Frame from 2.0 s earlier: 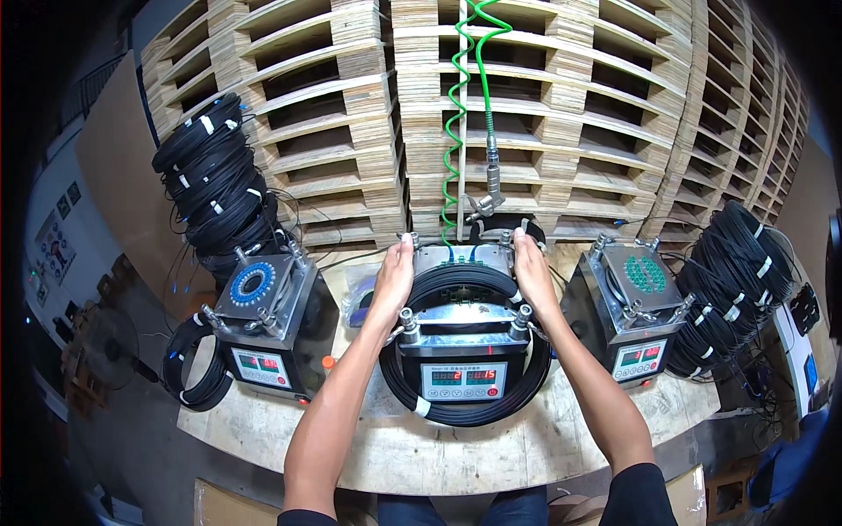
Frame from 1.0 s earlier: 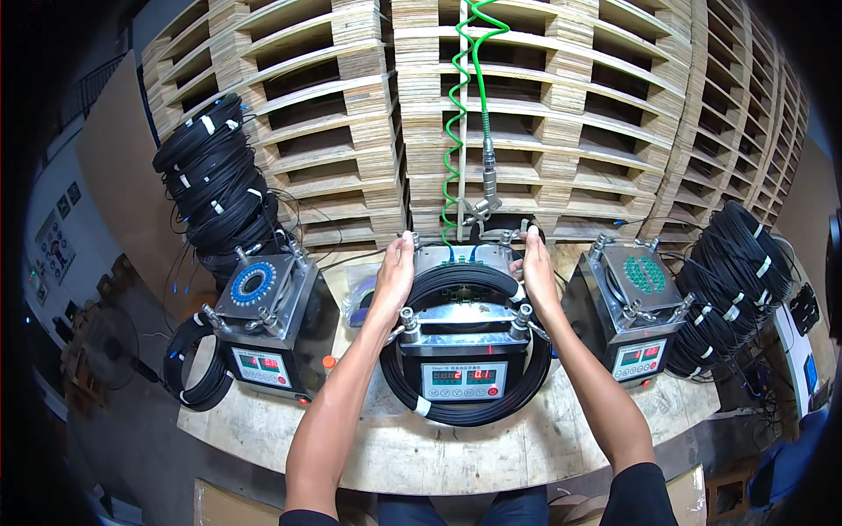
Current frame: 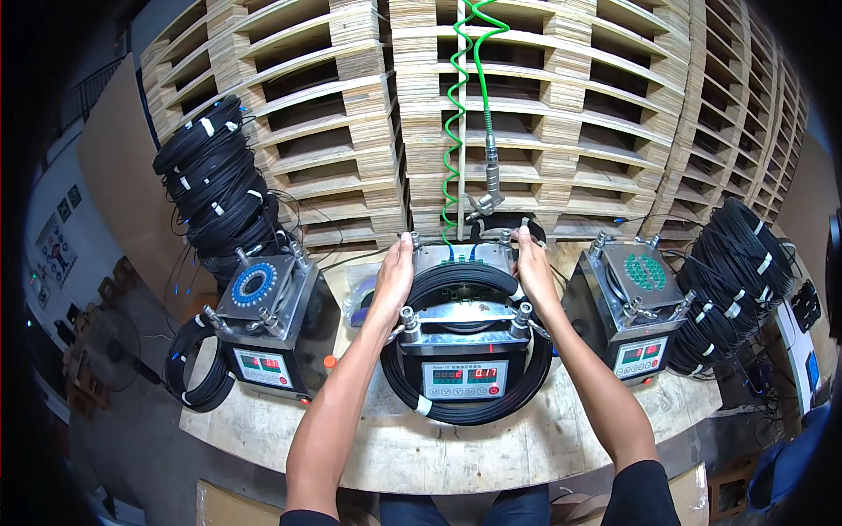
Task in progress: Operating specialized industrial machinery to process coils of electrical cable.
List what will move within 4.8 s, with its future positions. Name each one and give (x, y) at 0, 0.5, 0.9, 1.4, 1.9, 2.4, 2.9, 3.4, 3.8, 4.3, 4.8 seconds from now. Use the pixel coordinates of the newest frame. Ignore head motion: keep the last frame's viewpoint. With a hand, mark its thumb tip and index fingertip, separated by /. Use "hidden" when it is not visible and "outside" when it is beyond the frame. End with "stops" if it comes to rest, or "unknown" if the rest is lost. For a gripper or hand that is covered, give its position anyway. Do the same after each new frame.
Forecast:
right hand: (524, 228)/(511, 237) (525, 229)/(514, 253) (521, 230)/(513, 245) (517, 232)/(512, 245) (523, 231)/(516, 239) (518, 231)/(517, 232) (520, 231)/(520, 232) (521, 232)/(521, 233) (519, 231)/(521, 231) (519, 232)/(519, 237) (520, 232)/(518, 238)

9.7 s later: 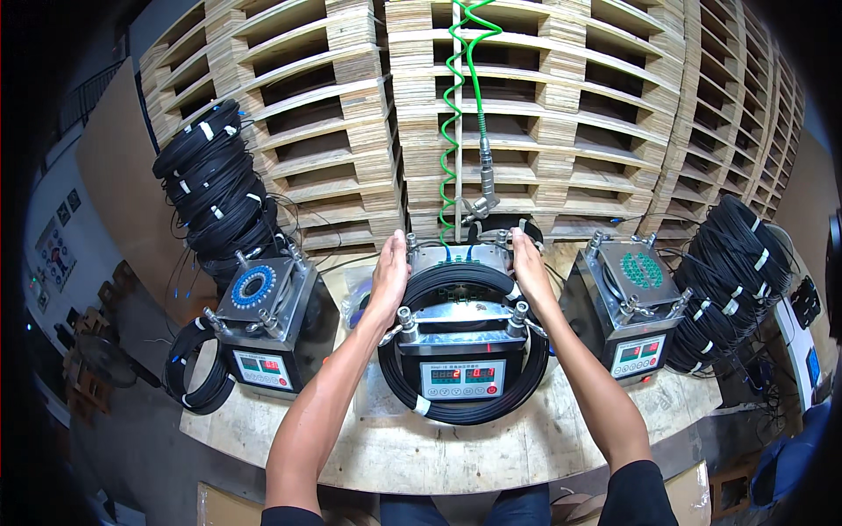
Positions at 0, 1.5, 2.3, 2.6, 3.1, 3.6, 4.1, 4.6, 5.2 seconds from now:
left hand: (400, 233)/(399, 240) (405, 237)/(399, 244) (408, 237)/(400, 245) (404, 235)/(402, 243) (400, 233)/(403, 244) (402, 236)/(408, 251) (405, 236)/(412, 257) (400, 237)/(405, 250) (398, 236)/(405, 249)
right hand: (518, 231)/(510, 234) (516, 232)/(513, 234) (516, 232)/(508, 240) (519, 233)/(511, 250) (527, 229)/(512, 243) (520, 231)/(510, 238) (525, 230)/(512, 236) (501, 217)/(510, 244) (508, 221)/(502, 236)

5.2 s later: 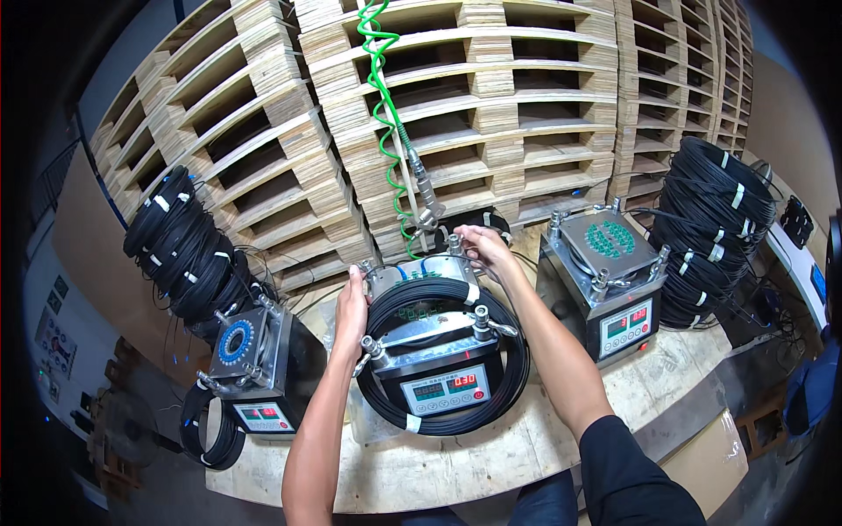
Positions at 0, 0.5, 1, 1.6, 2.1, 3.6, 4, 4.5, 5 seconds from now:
left hand: (352, 267)/(365, 276) (350, 270)/(362, 280) (357, 268)/(367, 281) (350, 262)/(360, 269) (373, 246)/(380, 249) (361, 343)/(356, 340) (406, 359)/(401, 358) (385, 346)/(353, 324) (398, 344)/(360, 316)
right hand: (460, 222)/(458, 239) (443, 236)/(465, 236) (437, 243)/(428, 246) (455, 247)/(460, 240) (468, 243)/(474, 240) (459, 240)/(464, 231) (460, 243)/(465, 233) (499, 292)/(508, 298) (505, 326)/(513, 313)

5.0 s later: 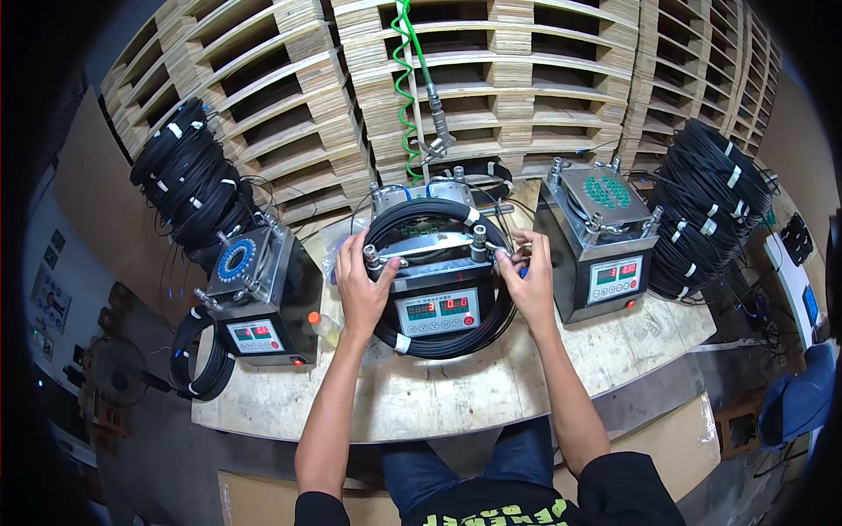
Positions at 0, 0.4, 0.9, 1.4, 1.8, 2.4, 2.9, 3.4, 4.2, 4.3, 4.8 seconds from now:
left hand: (400, 259)/(365, 231) (409, 263)/(368, 231) (410, 264)/(366, 232) (413, 265)/(368, 234) (413, 264)/(368, 233) (405, 196)/(403, 187) (406, 202)/(403, 197) (410, 189)/(410, 184) (406, 232)/(404, 174) (405, 233)/(404, 175) (401, 233)/(392, 200)
right hand: (503, 253)/(512, 241) (467, 266)/(481, 267) (434, 211)/(449, 209) (439, 199)/(435, 194) (440, 200)/(436, 190) (432, 192)/(445, 183) (438, 188)/(445, 182) (439, 182)/(446, 179) (451, 225)/(450, 185) (455, 232)/(451, 188) (461, 223)/(460, 202)

